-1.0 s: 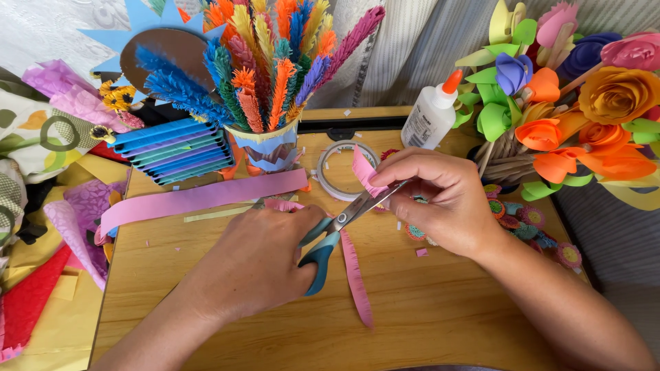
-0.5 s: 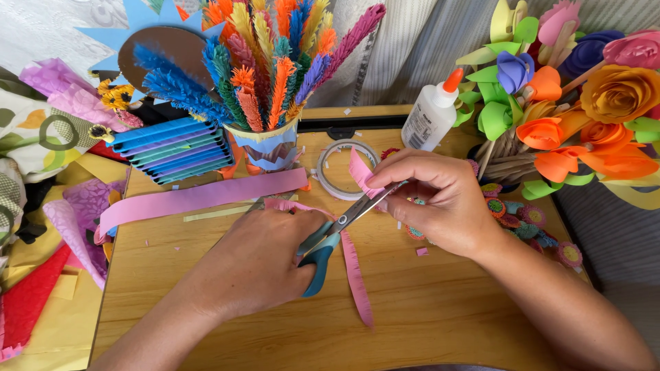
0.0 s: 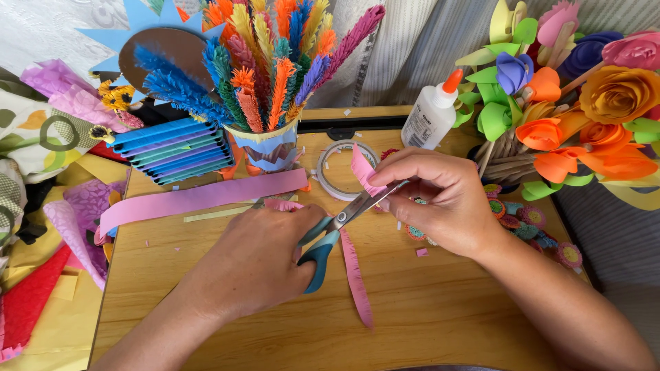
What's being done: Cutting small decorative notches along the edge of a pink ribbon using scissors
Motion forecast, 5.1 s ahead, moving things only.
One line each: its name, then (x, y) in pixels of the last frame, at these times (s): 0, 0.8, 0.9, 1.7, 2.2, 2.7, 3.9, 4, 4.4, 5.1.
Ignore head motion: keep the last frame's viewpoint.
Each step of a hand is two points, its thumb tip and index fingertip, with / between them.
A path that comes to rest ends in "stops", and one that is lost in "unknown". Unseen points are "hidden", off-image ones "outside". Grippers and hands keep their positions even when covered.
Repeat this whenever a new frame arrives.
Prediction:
left hand: (298, 258)/(302, 245) (300, 262)/(305, 248) (299, 263)/(310, 248) (297, 262)/(303, 245) (298, 263)/(312, 244) (300, 262)/(305, 247) (295, 264)/(309, 249) (294, 264)/(316, 244) (296, 262)/(324, 230) (295, 263)/(324, 234)

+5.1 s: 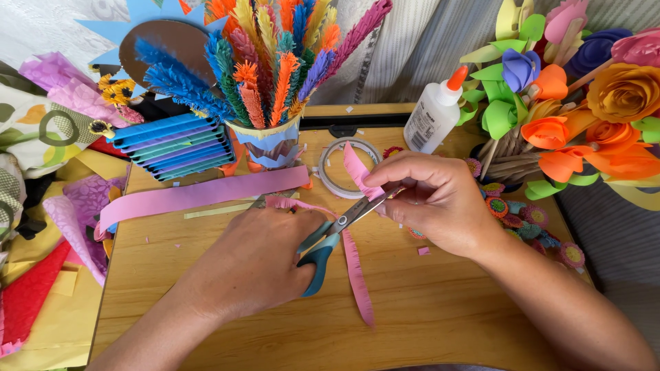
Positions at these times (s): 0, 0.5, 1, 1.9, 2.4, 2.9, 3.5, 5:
short pink notched ribbon piece: (361, 173) (363, 172) (368, 163) (373, 191) (374, 190) (373, 188) (374, 186) (373, 182)
left hand: (297, 261)/(326, 232) (296, 261)/(324, 238) (287, 257)/(308, 234) (297, 267)/(332, 235) (298, 266)/(331, 238) (296, 265)/(331, 235) (297, 263)/(334, 231) (296, 276)/(323, 227)
right hand: (379, 207)/(367, 184) (380, 204)/(368, 181) (399, 195)/(372, 173) (415, 195)/(379, 193) (417, 193)/(380, 192) (416, 193)/(380, 189) (407, 195)/(379, 191) (406, 190)/(378, 185)

